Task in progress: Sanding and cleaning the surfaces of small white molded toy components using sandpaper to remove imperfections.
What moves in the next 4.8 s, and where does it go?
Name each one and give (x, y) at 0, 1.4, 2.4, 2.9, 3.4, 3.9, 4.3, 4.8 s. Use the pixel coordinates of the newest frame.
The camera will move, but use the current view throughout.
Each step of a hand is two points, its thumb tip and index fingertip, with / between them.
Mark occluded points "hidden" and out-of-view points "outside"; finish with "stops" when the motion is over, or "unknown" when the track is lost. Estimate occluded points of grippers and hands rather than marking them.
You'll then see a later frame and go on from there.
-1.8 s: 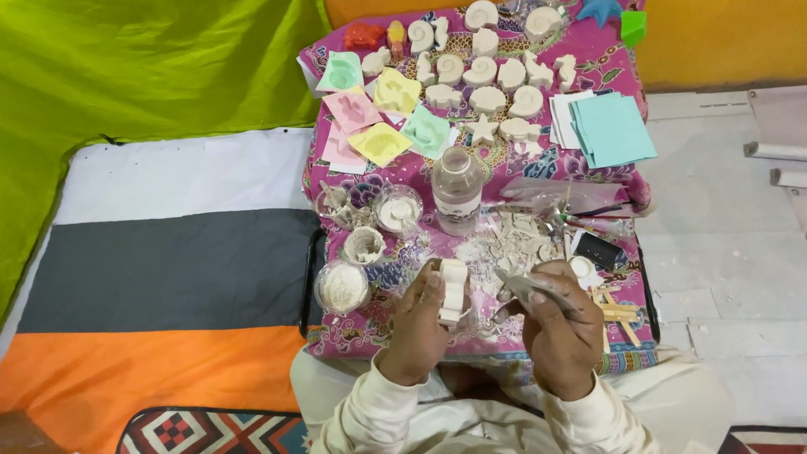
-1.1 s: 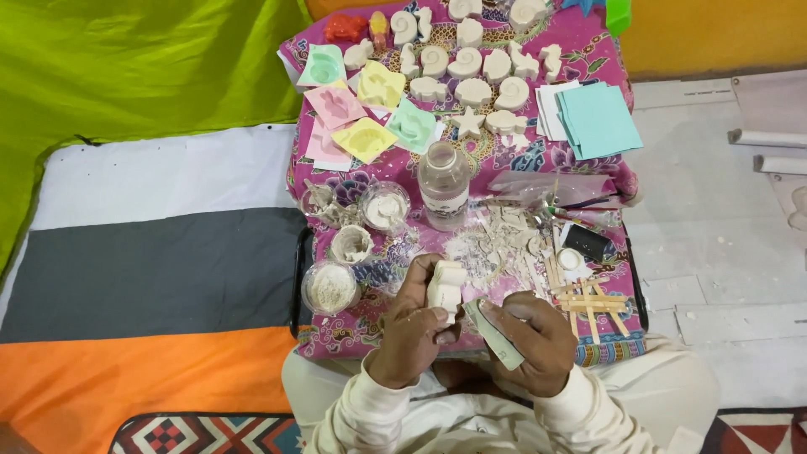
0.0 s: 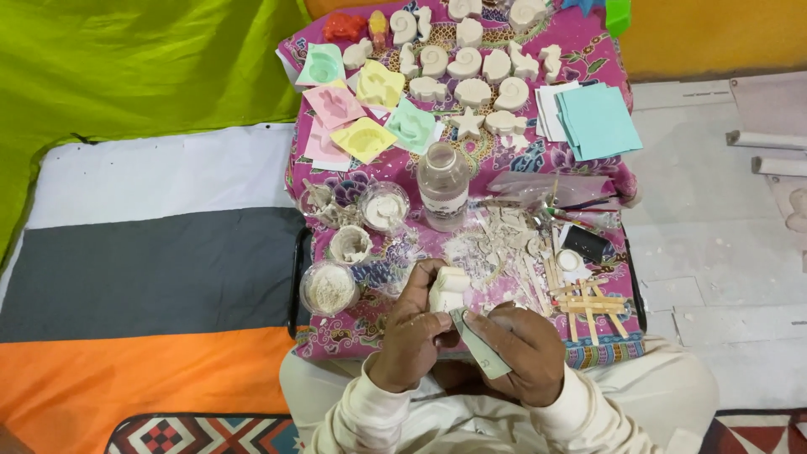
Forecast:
white plaster fish figure: (448, 291) (449, 293) (470, 285) (474, 284) (476, 283) (475, 285) (470, 284) (468, 275)
folded gray sandpaper: (480, 343) (488, 326) (526, 310) (514, 319) (514, 319) (511, 319) (506, 318) (498, 311)
left hand: (441, 320)/(450, 262) (439, 314)/(451, 261) (470, 311)/(467, 264) (481, 320)/(467, 268) (483, 318)/(468, 267) (478, 317)/(463, 267) (476, 316)/(470, 269) (475, 306)/(471, 263)
right hand: (467, 333)/(468, 312) (485, 322)/(486, 303) (507, 307)/(513, 285) (503, 313)/(499, 292) (504, 312)/(500, 291) (506, 313)/(498, 291) (497, 321)/(491, 297) (503, 314)/(490, 286)

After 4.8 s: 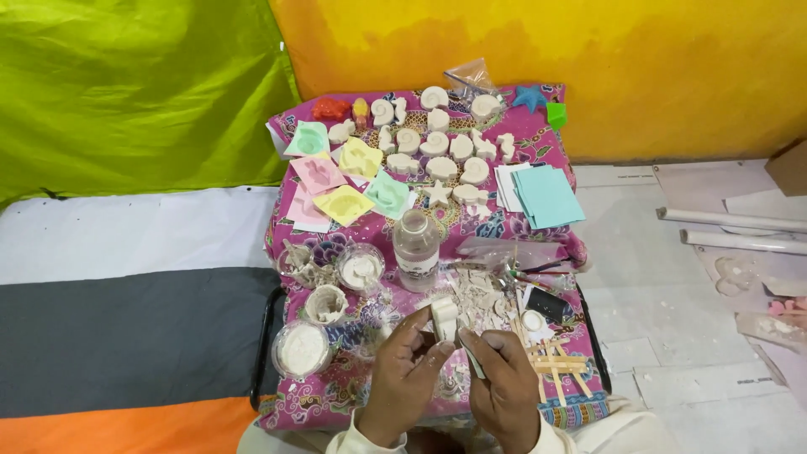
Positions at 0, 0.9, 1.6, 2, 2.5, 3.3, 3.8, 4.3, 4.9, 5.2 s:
white plaster fish figure: (444, 322) (433, 309) (433, 307) (448, 310) (452, 317) (446, 320) (451, 327) (455, 329) (454, 329) (442, 326)
folded gray sandpaper: (472, 357) (490, 320) (502, 319) (503, 316) (500, 311) (495, 345) (474, 364) (478, 361) (477, 367) (490, 344)
left hand: (451, 350)/(446, 311) (418, 323)/(422, 279) (435, 343)/(426, 287) (445, 344)/(441, 294) (430, 318)/(437, 298) (454, 341)/(440, 302) (450, 354)/(446, 321) (451, 359)/(447, 325) (448, 358)/(447, 325) (451, 348)/(436, 312)
right hand: (476, 360)/(464, 333) (484, 330)/(497, 298) (501, 321)/(516, 305) (492, 328)/(507, 298) (493, 312)/(505, 306) (486, 336)/(492, 320) (467, 355)/(470, 336) (471, 355)/(472, 337) (472, 362)/(469, 339) (484, 342)/(483, 323)

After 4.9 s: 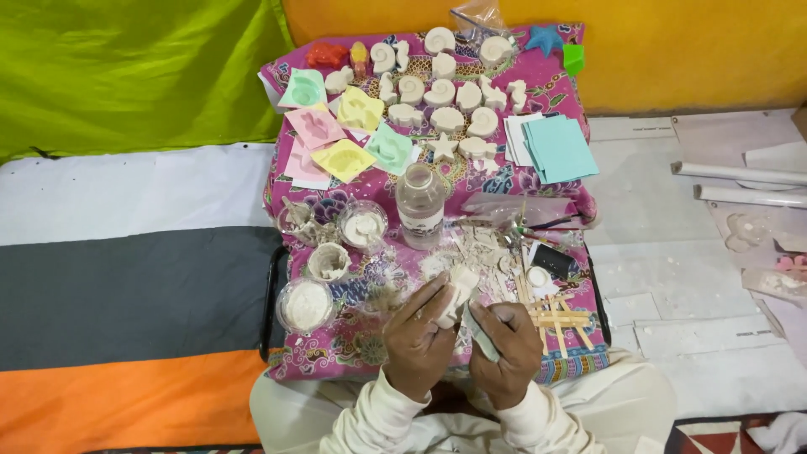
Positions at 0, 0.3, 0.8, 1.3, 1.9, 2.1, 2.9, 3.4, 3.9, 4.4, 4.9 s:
white plaster fish figure: (458, 294) (446, 290) (435, 297) (448, 290) (437, 288) (430, 283) stops
folded gray sandpaper: (480, 332) (495, 309) (520, 281) (482, 287) (464, 308) (469, 311) (468, 297) (459, 301) (455, 304) stops
left hand: (450, 322)/(451, 290) (454, 312)/(439, 276) (434, 303)/(429, 270) (448, 302)/(429, 266) (433, 284)/(432, 262) (419, 278)/(424, 258) (425, 281)/(429, 259) (422, 281)/(426, 263) stops
right hand: (475, 327)/(473, 304) (488, 307)/(489, 288) (531, 293)/(549, 275) (488, 302)/(500, 306) (457, 304)/(470, 271) (479, 295)/(479, 286) (457, 296)/(458, 293) (444, 294)/(455, 294) (445, 302)/(454, 299) stops

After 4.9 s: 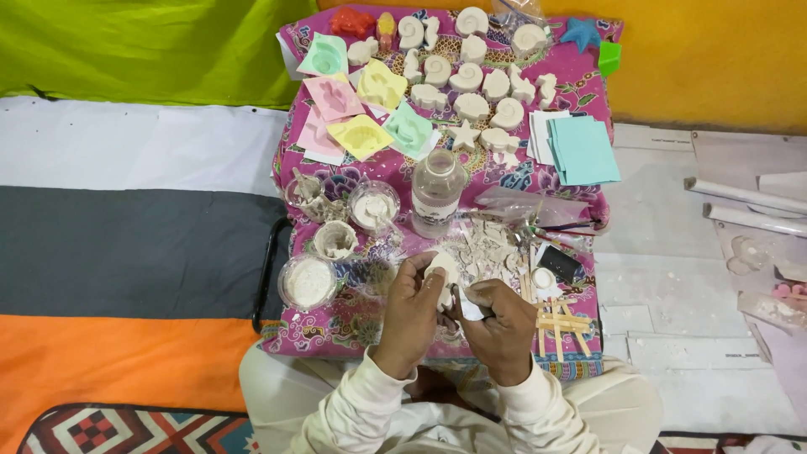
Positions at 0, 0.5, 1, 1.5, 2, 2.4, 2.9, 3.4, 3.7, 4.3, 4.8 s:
white plaster fish figure: (444, 276) (454, 289) (454, 287) (449, 285) (447, 294) (453, 293) (454, 294) (450, 292) (451, 290) (478, 297) (481, 300)
folded gray sandpaper: (468, 304) (502, 283) (502, 290) (480, 305) (478, 306) (480, 310) (480, 308) (515, 287) (527, 296) (521, 308) (528, 312)
left hand: (441, 275)/(441, 257) (441, 277)/(459, 263) (437, 271)/(463, 258) (442, 275)/(452, 255) (448, 275)/(449, 268) (442, 273)/(450, 264) (449, 278)/(454, 264) (438, 269)/(465, 258) (438, 270)/(464, 252) (476, 318)/(471, 257) (479, 322)/(474, 262)
right hand: (458, 302)/(472, 292) (487, 277)/(496, 271) (485, 285)/(490, 275) (465, 300)/(475, 296) (465, 294)/(475, 305) (465, 304)/(474, 302) (468, 300)/(480, 297) (516, 275)/(522, 268) (538, 283)/(542, 272) (522, 300)/(524, 290) (518, 309)/(534, 295)

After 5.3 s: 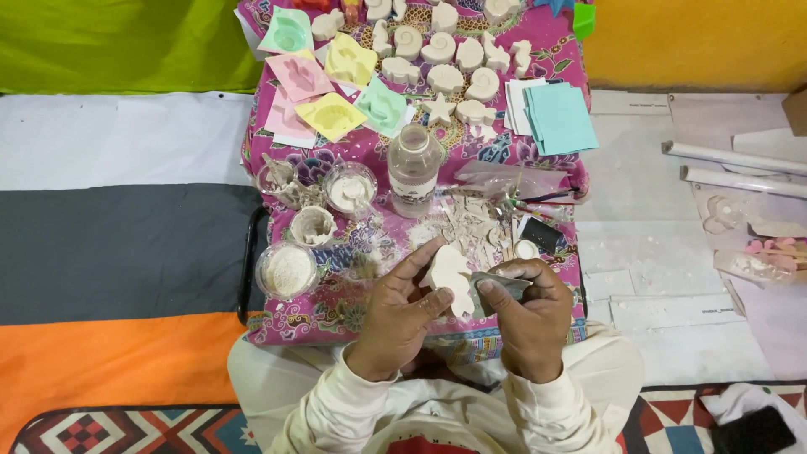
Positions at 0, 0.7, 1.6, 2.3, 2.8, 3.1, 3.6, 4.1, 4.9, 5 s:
left hand: (450, 299)/(444, 241) (448, 296)/(445, 245) (449, 295)/(447, 248) (446, 290)/(449, 252) (445, 291)/(449, 253) (439, 284)/(450, 255) (430, 278)/(449, 249) (441, 289)/(447, 255) stops
right hand: (486, 290)/(504, 279) (479, 297)/(497, 292) (485, 289)/(502, 287) (486, 287)/(503, 286) (481, 289)/(501, 286) (492, 283)/(509, 277) (482, 293)/(485, 289) (475, 294)/(484, 284) (471, 300)/(479, 292) (470, 298)/(480, 291)

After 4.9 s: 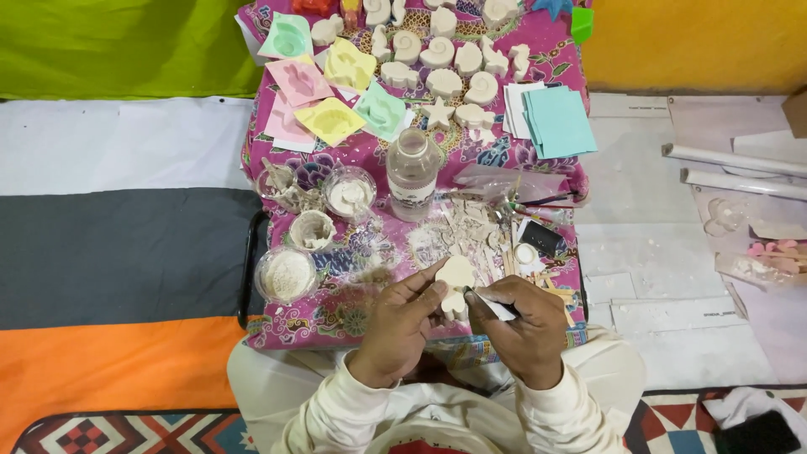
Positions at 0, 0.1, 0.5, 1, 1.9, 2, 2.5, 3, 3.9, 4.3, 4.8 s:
white plaster fish figure: (455, 285) (455, 284) (456, 287) (442, 288) (441, 282) (443, 283) (436, 291) (430, 282) (429, 271) (407, 254) (414, 260)
folded gray sandpaper: (492, 305) (491, 305) (500, 289) (531, 268) (531, 279) (529, 279) (521, 282) (519, 287) (518, 287) (503, 285) (489, 284)
left hand: (440, 293)/(447, 264) (441, 294)/(447, 263) (443, 296)/(449, 262) (421, 284)/(450, 264) (437, 299)/(442, 251) (443, 308)/(441, 251) (458, 315)/(441, 261) (420, 299)/(427, 255) (402, 266)/(448, 257) (389, 251)/(414, 245) (396, 255)/(416, 246)
right hand: (470, 305)/(478, 296) (469, 303)/(479, 295) (484, 280)/(495, 280) (535, 267)/(536, 253) (535, 272)/(539, 267) (531, 276)/(536, 269) (520, 280)/(525, 263) (519, 283)/(521, 272) (515, 282)/(520, 271) (504, 275)/(502, 271) (490, 280)/(491, 266)

